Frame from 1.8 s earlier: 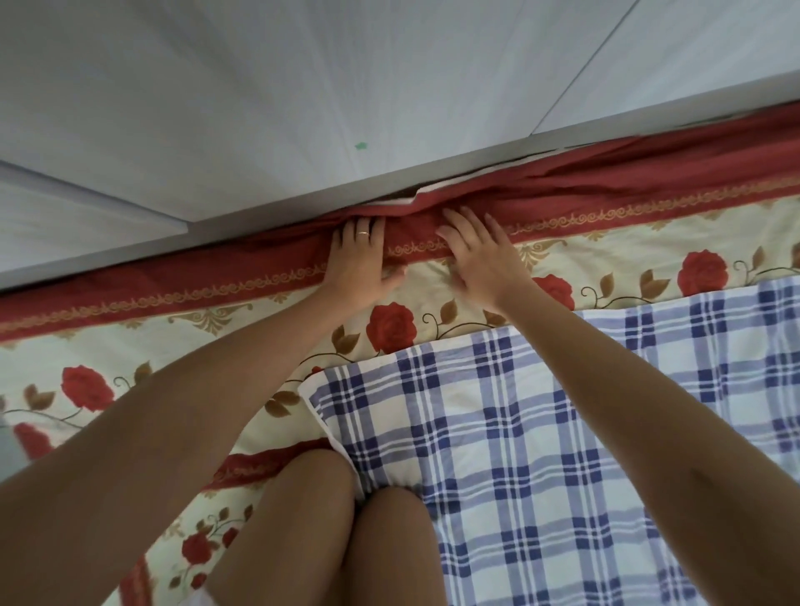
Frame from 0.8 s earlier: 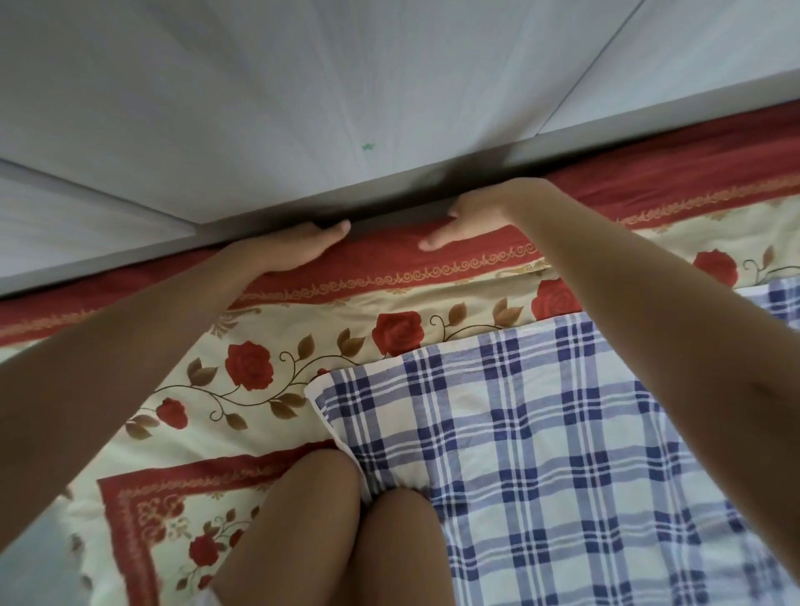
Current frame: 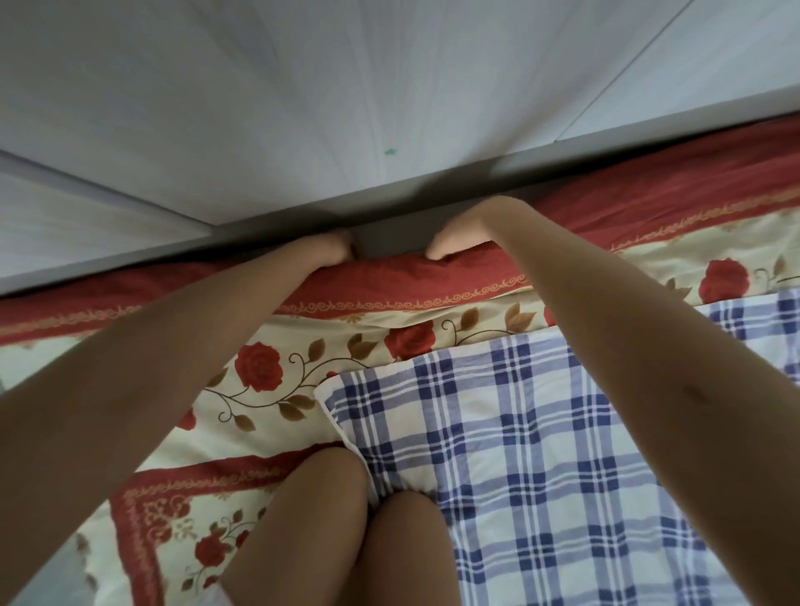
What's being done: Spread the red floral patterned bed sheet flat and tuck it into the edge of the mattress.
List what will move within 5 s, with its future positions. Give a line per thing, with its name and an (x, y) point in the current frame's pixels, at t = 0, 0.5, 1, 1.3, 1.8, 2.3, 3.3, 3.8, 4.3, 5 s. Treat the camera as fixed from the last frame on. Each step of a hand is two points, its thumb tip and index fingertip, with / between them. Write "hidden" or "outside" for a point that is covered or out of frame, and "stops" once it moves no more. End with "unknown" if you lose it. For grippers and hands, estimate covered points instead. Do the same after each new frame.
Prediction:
red floral bed sheet: (394, 319) (384, 313) (714, 236) (714, 236) (714, 236) (745, 223) outside (782, 217) outside outside
left hand: (352, 261)/(358, 257) (306, 279)/(318, 268) (447, 311)/(453, 257) (609, 276)/(639, 223) (674, 213)/(694, 172) (766, 158)/(720, 180) (779, 124)/(791, 157) (746, 185)/(746, 197) outside/(776, 161) (749, 191)/(782, 159)
right hand: (437, 258)/(441, 261) (429, 259)/(433, 210) (649, 318)/(681, 309) (621, 267)/(630, 232) (779, 241)/outside (777, 240)/outside stops

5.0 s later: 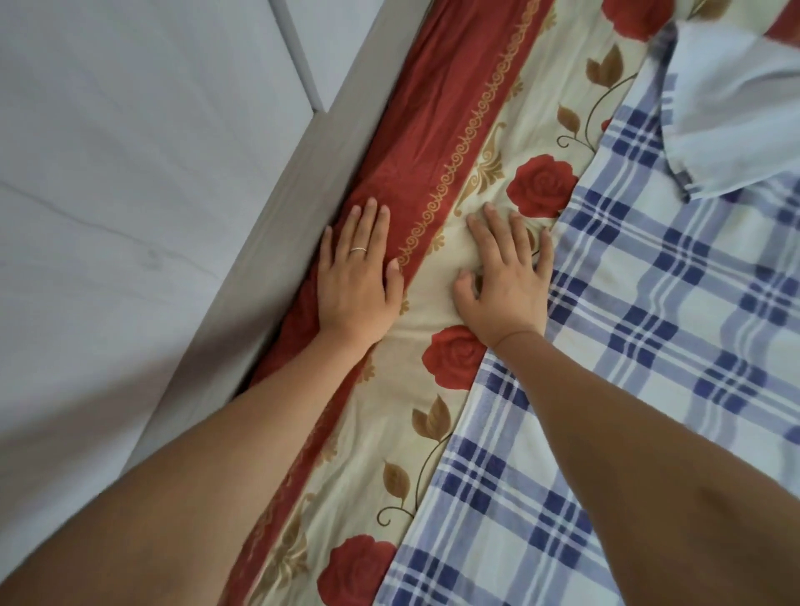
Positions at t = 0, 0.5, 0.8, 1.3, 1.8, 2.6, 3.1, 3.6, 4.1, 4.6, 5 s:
red floral bed sheet: (431, 275) (431, 275) (510, 133) (523, 104) (525, 89) (513, 108) (516, 118) (513, 131) (504, 140) (509, 141) (574, 29)
left hand: (387, 264)/(380, 212) (390, 266)/(381, 213) (419, 190)/(412, 136) (439, 1)/(437, 37) outside/(476, 4) outside/(455, 15) outside outside outside outside (470, 212)/(465, 159)
right hand: (460, 270)/(472, 217) (543, 170)/(573, 126) (539, 171)/(572, 128) (540, 169)/(574, 128) (540, 168)/(573, 127) (541, 169)/(573, 129) (540, 170)/(570, 133) (541, 169)/(571, 132) (542, 169)/(574, 130) (538, 170)/(570, 131) (536, 174)/(567, 133)

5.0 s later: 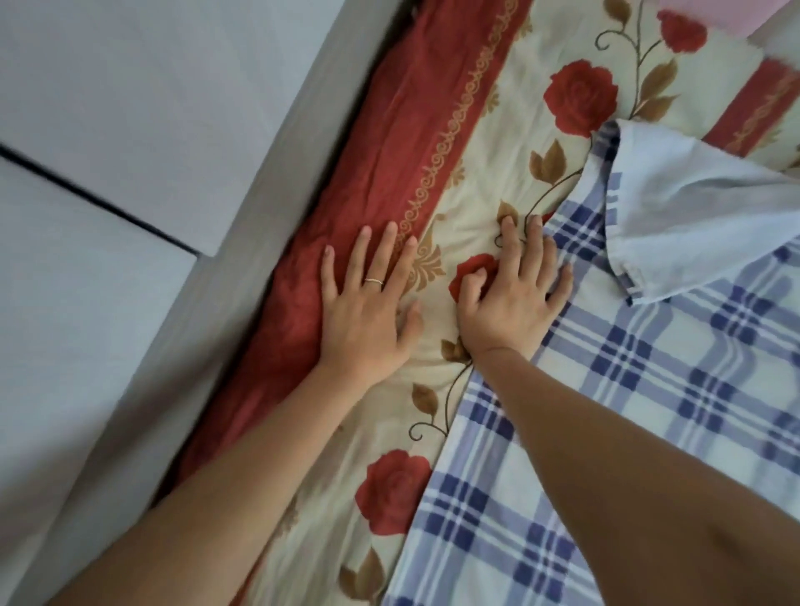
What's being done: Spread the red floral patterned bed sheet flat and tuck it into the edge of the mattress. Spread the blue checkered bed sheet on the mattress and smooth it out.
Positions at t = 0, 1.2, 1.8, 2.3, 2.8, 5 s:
blue checkered bed sheet: (638, 375) hidden (766, 376) outside outside (798, 388)
right hand: (480, 272)/(512, 225) outside outside outside outside outside

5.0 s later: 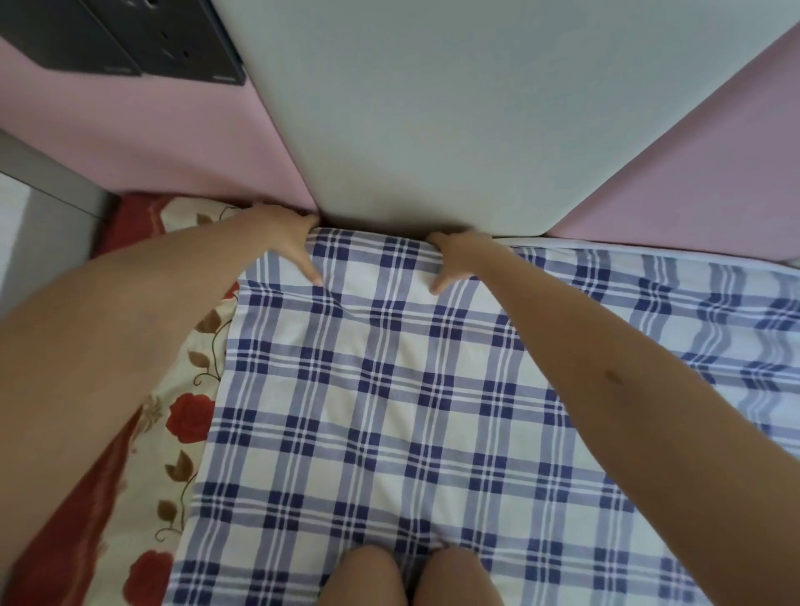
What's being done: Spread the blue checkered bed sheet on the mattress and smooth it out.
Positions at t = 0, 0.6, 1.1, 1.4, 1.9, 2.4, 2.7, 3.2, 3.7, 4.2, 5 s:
blue checkered bed sheet: (450, 412) (443, 417) (437, 405) (426, 391) (453, 413) (453, 413) (453, 413) (453, 413) (636, 429) (656, 428) (670, 415)
right hand: (433, 293)/(428, 239) (396, 245)/(423, 241) (420, 295)/(421, 243) (425, 280)/(410, 227) (425, 359)/(425, 268) (448, 276)/(455, 249) (547, 538)/(490, 489) (690, 443)/(671, 392) (759, 384)/outside (788, 348)/outside outside/(788, 266)

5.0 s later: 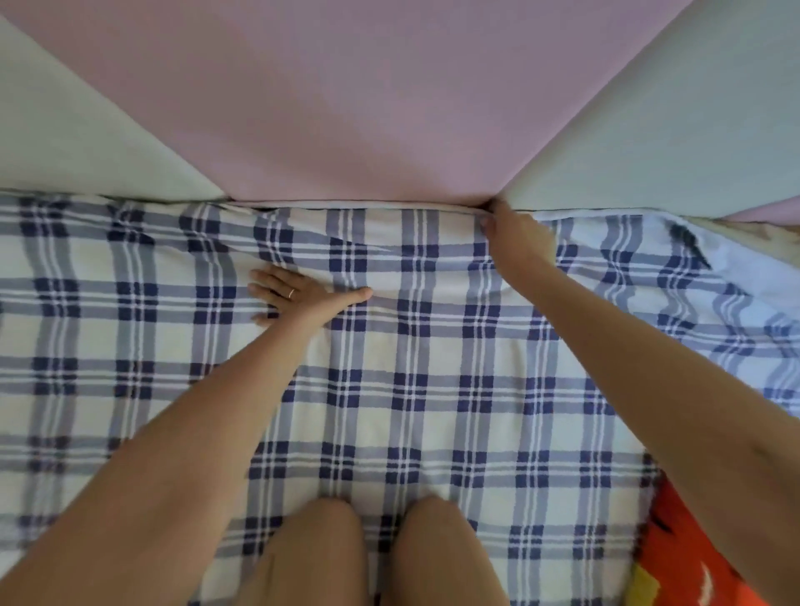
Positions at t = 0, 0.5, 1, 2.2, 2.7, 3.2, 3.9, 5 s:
blue checkered bed sheet: (412, 375) (395, 368) (378, 363) (381, 373) (377, 385) (383, 385) (377, 387) (386, 374)
left hand: (374, 289)/(265, 271) (376, 238)/(368, 232) (320, 251)/(322, 205) (326, 208)/(312, 224) unknown
right hand: (492, 212)/(494, 207) (500, 223)/(495, 219) (480, 218)/(492, 207) (420, 224)/(434, 249) (450, 235)/(450, 255) (442, 273)/(459, 282) (449, 241)/(457, 236) (433, 277)/(464, 227)

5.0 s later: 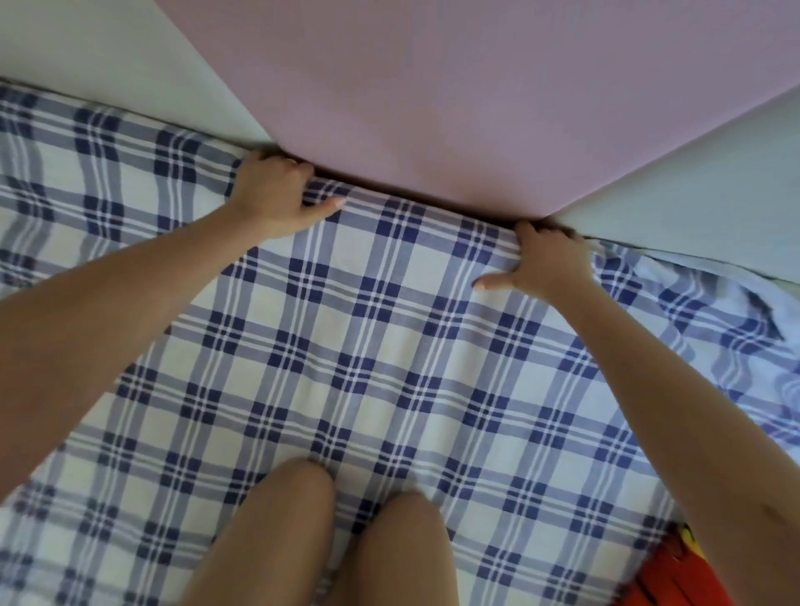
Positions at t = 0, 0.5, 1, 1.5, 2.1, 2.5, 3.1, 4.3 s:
blue checkered bed sheet: (400, 362) (358, 345) (313, 329) (365, 341) stops
left hand: (342, 201)/(296, 189) (205, 200)/(218, 151) (147, 174)/(109, 130) (298, 253)/(218, 226) (479, 408)/(456, 350) (779, 511)/outside outside outside
right hand: (473, 282)/(519, 235) (431, 307)/(440, 231) (359, 275)/(362, 179) (476, 316)/(476, 245) (673, 417)/(693, 361) outside outside outside

